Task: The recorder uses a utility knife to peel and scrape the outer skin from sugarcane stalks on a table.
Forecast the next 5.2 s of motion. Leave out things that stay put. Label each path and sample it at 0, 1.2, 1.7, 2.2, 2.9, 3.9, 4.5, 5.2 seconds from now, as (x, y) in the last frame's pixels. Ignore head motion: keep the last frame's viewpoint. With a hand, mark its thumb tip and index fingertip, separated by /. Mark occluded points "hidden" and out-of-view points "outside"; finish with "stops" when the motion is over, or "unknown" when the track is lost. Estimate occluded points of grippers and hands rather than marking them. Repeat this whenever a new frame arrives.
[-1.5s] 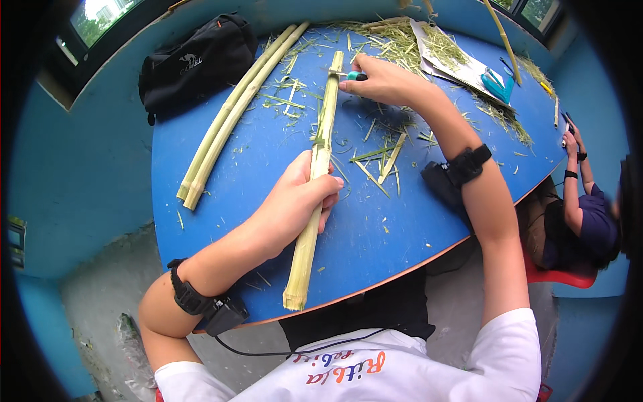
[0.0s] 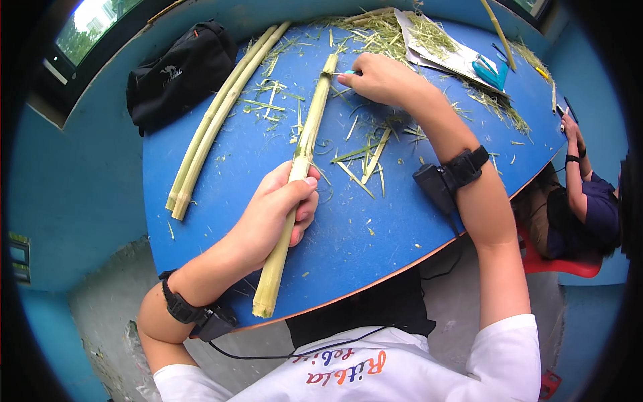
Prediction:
partly peeled sugarcane stalk: (300, 166) (281, 158) (284, 152) (276, 152) (276, 153) (277, 160) stops
teal and black utility knife: (351, 73) (352, 61) (315, 111) (306, 123) (309, 118) (317, 76) (300, 97) (311, 85)
left hand: (318, 178)/(322, 181) (295, 164)/(302, 169) (289, 151)/(307, 157) (279, 147)/(295, 153) (296, 149)/(300, 160) (297, 162)/(302, 166) (288, 156)/(297, 161) (300, 166)/(306, 168)
right hand: (342, 81)/(368, 87) (344, 66)/(365, 69) (310, 123)/(332, 109) (310, 144)/(325, 123) (310, 134)/(334, 123) (309, 87)/(338, 87) (298, 106)/(326, 101) (306, 101)/(333, 95)

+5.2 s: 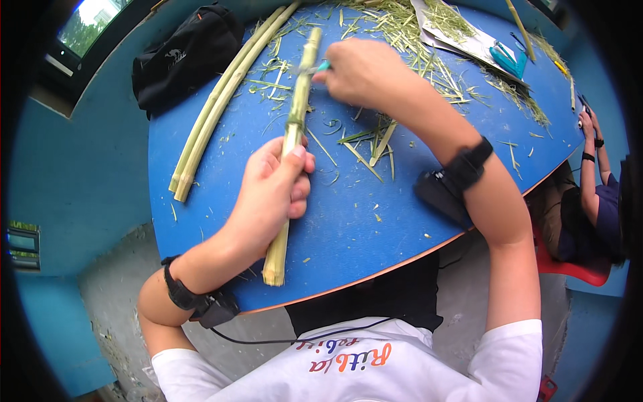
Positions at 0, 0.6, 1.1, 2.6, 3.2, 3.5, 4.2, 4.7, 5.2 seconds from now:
partly peeled sugarcane stalk: (291, 139) (303, 134) (297, 121) (287, 124) (279, 121) (278, 122) (278, 122) (274, 122) (280, 128)
teal and black utility knife: (323, 66) (341, 77) (326, 88) (311, 98) (326, 80) (327, 74) (308, 84) (308, 95) (317, 67)
left hand: (310, 148)/(317, 150) (304, 145)/(315, 145) (298, 127)/(305, 123) (282, 119)/(306, 123) (278, 119)/(303, 120) (273, 120)/(300, 122) (275, 122)/(298, 127) (271, 117)/(294, 123) (279, 126)/(300, 133)
right hand: (319, 82)/(347, 77) (337, 90)/(359, 85) (324, 92)/(344, 93) (313, 101)/(345, 104) (323, 84)/(354, 88) (316, 80)/(344, 83) (297, 92)/(331, 93) (303, 102)/(337, 102) (310, 71)/(340, 77)

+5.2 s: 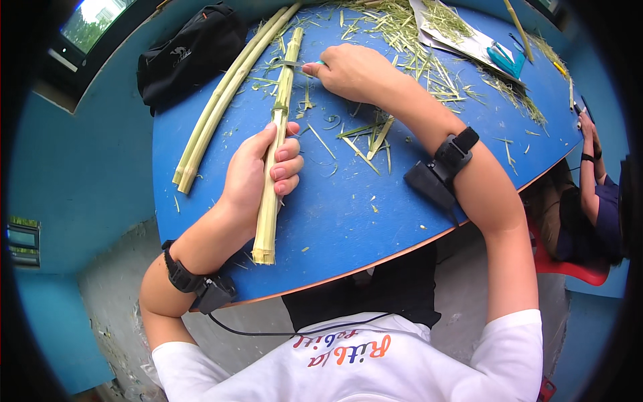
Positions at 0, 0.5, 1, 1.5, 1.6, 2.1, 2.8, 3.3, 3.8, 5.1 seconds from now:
partly peeled sugarcane stalk: (278, 124) (274, 123) (268, 123) (277, 128) (278, 127) (279, 133) (282, 133) (285, 139) (285, 141) (301, 144)
teal and black utility knife: (315, 65) (313, 88) (301, 87) (312, 75) (319, 79) (318, 75) (322, 70) (328, 60) (326, 66) (337, 56)
left hand: (278, 122)/(298, 129) (282, 117)/(290, 128) (291, 136)/(283, 134) (290, 145)/(291, 142) (291, 143)/(292, 140) (296, 150)/(300, 144) (300, 152)/(301, 147) (303, 160)/(305, 152) (301, 164)/(301, 156) (315, 152)/(318, 164)
right hand: (308, 69)/(338, 75) (301, 98)/(333, 96) (289, 96)/(318, 96) (303, 82)/(334, 88) (307, 86)/(342, 91) (310, 85)/(341, 89) (312, 76)/(341, 80) (317, 67)/(347, 72) (316, 73)/(344, 76) (324, 59)/(351, 63)

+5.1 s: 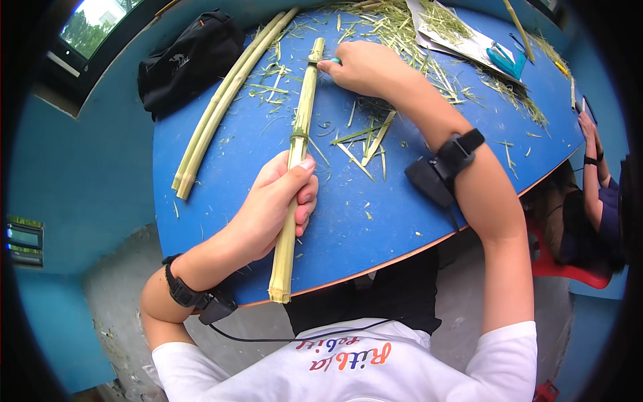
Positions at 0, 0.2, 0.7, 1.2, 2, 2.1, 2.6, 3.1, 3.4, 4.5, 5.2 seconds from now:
partly peeled sugarcane stalk: (297, 151) (295, 149) (295, 148) (296, 145) (293, 142) (294, 143) (292, 134) (307, 148) (314, 143) (280, 124) (291, 126)
teal and black utility knife: (335, 61) (331, 70) (336, 60) (343, 64) (335, 63) (341, 58) (351, 30) (348, 44) (357, 45) (312, 87) (341, 74)
left hand: (311, 159)/(315, 170) (315, 158)/(316, 170) (318, 162)/(317, 168) (301, 148)/(317, 158) (298, 148)/(310, 154) (302, 150)/(314, 155) (290, 140)/(312, 148) (309, 155)/(324, 163) (312, 155)/(328, 163) (281, 132)/(311, 120) (300, 147)/(323, 126)
right hand: (321, 64)/(349, 67) (318, 83)/(347, 83) (323, 65)/(353, 68) (330, 74)/(364, 75) (323, 71)/(349, 70) (327, 67)/(353, 68) (338, 32)/(357, 57) (337, 54)/(343, 51) (345, 53)/(355, 54) (306, 100)/(324, 99) (339, 75)/(359, 85)

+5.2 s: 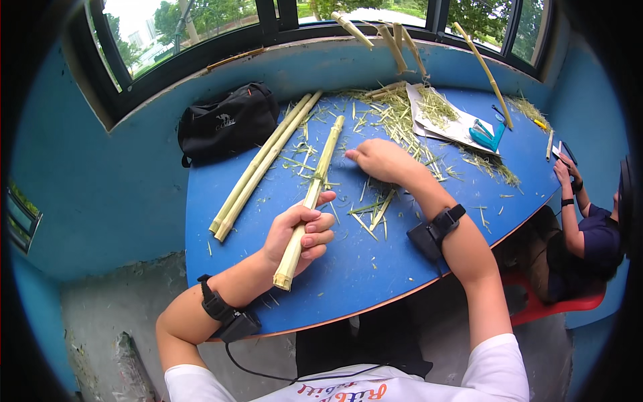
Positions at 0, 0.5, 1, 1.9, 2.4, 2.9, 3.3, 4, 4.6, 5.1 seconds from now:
partly peeled sugarcane stalk: (311, 196) (308, 192) (311, 197) (310, 198) (307, 198) (316, 208) (307, 201) (300, 202) (290, 202) (293, 206)
teal and black utility knife: (351, 154) (349, 147) (333, 152) (330, 149) (323, 164) (338, 154) (321, 172) (316, 168) (315, 148) (324, 150)
left hand: (318, 214)/(336, 199) (314, 207)/(333, 194) (320, 219)/(338, 205) (318, 224)/(333, 209) (313, 221)/(329, 207) (327, 235)/(339, 219) (316, 221)/(329, 210) (306, 224)/(318, 215) (294, 227)/(309, 218) (299, 228)/(314, 220)
right hand: (349, 155)/(364, 164) (351, 145)/(368, 157) (336, 153)/(353, 164) (332, 151)/(347, 160) (328, 164)/(343, 172) (340, 154)/(352, 163) (323, 174)/(338, 183) (317, 167)/(331, 175) (314, 152)/(330, 160) (304, 170)/(323, 179)

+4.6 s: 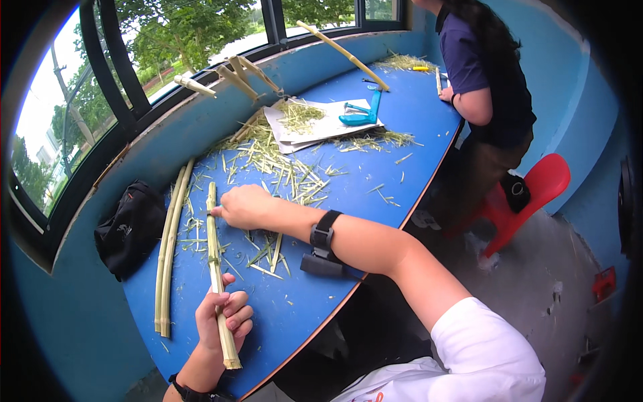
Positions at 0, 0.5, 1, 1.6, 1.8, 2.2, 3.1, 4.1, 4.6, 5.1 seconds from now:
partly peeled sugarcane stalk: (216, 271) (219, 274) (238, 265) (261, 264) (254, 269) (248, 273) (264, 255) stops
teal and black utility knife: (216, 211) (224, 209) (232, 207) (236, 218) (235, 220) (236, 224) (256, 196) (263, 200) (260, 200) (262, 193)
left hand: (227, 293)/(236, 279) (229, 293)/(239, 278) (255, 287)/(259, 272) (273, 287)/(276, 281) (268, 284)/(269, 294) (253, 267)/(235, 283) (261, 253)/(249, 252) (305, 303)/(297, 294) (302, 301)/(295, 293) (279, 269)/(275, 266)
right hand: (215, 216)/(235, 214) (211, 238)/(234, 236) (231, 207)/(258, 206) (237, 219)/(267, 206) (233, 223)/(262, 213) (237, 228)/(268, 226) (256, 197)/(279, 197) (264, 200)/(288, 201) (259, 204)/(281, 205) (258, 194)/(281, 195)

